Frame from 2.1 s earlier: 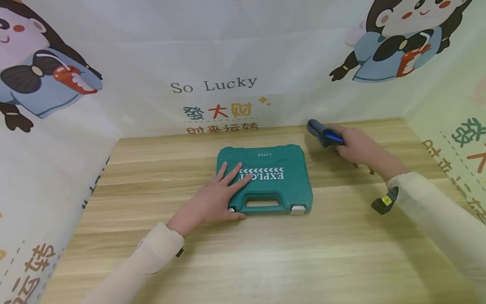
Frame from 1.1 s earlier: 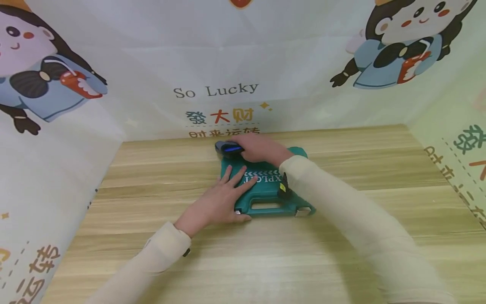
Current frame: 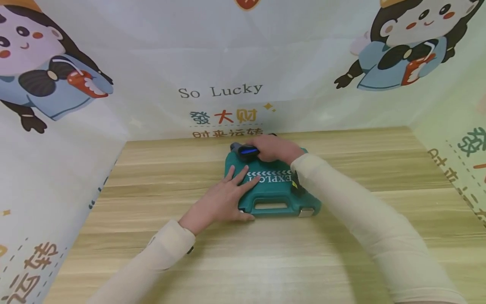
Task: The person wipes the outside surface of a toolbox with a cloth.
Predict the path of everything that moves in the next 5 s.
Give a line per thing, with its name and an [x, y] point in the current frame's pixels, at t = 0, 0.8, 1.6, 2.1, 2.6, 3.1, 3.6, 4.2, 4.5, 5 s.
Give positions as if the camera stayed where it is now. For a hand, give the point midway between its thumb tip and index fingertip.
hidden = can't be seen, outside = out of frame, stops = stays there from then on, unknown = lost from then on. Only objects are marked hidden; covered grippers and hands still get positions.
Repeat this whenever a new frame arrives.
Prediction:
folded dark blue-gray cloth: [249, 151] [267, 150] [289, 146] [297, 147] [304, 146] [308, 147] [312, 150] [315, 153] [317, 154] [322, 160]
right hand: [244, 153] [261, 150] [287, 148] [293, 149] [297, 152] [300, 152] [302, 156] [304, 160] [306, 162] [309, 168]

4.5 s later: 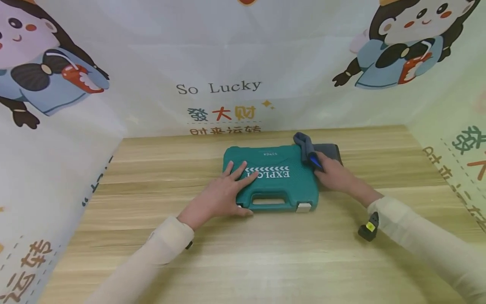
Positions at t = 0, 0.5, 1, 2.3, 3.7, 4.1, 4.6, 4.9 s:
folded dark blue-gray cloth: [315, 152] [320, 158] [326, 168] [331, 185] [332, 186] [329, 181] [306, 136] [251, 130]
right hand: [304, 160] [306, 166] [310, 179] [316, 198] [322, 198] [322, 188] [301, 135] [255, 135]

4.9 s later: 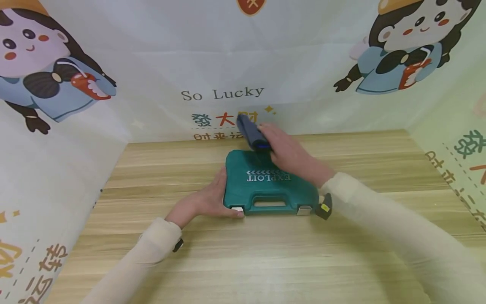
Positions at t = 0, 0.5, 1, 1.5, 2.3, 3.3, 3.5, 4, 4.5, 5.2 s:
folded dark blue-gray cloth: [254, 134] [250, 158] [252, 157] [261, 157] [294, 155] [302, 163] [302, 165] [289, 168] [257, 172] [250, 180]
right hand: [258, 139] [237, 163] [242, 162] [253, 161] [283, 158] [284, 168] [281, 171] [264, 176] [236, 182] [237, 196]

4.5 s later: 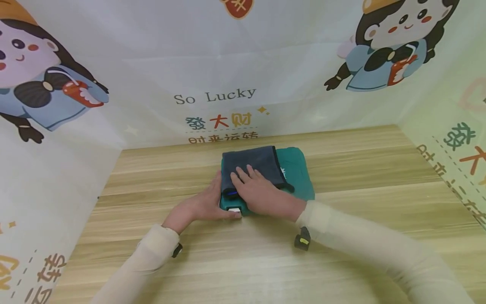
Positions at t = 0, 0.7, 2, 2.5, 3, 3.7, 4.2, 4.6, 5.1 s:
folded dark blue-gray cloth: [252, 172] [245, 180] [280, 183] [274, 189] [276, 188] [299, 178] [277, 184] [248, 202] [245, 220]
left hand: [227, 187] [231, 190] [227, 187] [228, 187] [228, 187] [232, 178] [234, 177] [232, 180] [235, 177]
right hand: [232, 184] [233, 197] [282, 197] [270, 203] [276, 203] [292, 190] [270, 192] [238, 214] [238, 225]

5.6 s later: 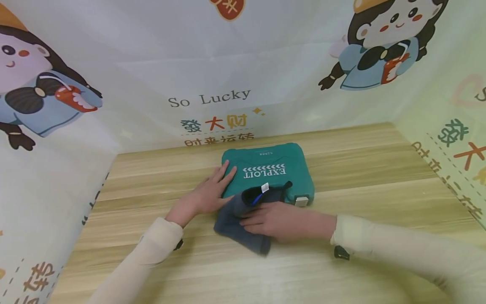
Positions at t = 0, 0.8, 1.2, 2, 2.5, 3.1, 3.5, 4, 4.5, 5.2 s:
folded dark blue-gray cloth: [249, 220] [284, 210] [294, 209] [290, 187] [262, 154] [252, 163] [230, 157] [195, 146] [195, 149] [216, 156]
right hand: [245, 223] [282, 218] [292, 217] [293, 178] [263, 149] [237, 179] [248, 186] [276, 182] [286, 181] [285, 183]

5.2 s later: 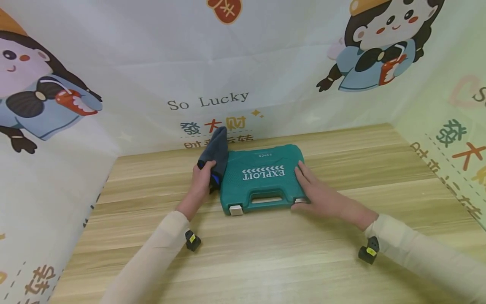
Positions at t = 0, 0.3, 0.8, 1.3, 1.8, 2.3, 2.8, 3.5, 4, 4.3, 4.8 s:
folded dark blue-gray cloth: [215, 158] [213, 160] [212, 173] [213, 175] [207, 172] [227, 154] [264, 157] [293, 147] [304, 149] [311, 146] [320, 141]
left hand: [210, 159] [209, 163] [208, 174] [209, 178] [201, 170] [218, 149] [259, 156] [267, 188] [266, 201] [264, 202] [249, 185]
right hand: [284, 184] [284, 184] [284, 184] [284, 185] [284, 183] [259, 171] [256, 164] [292, 148] [306, 150] [311, 147] [318, 143]

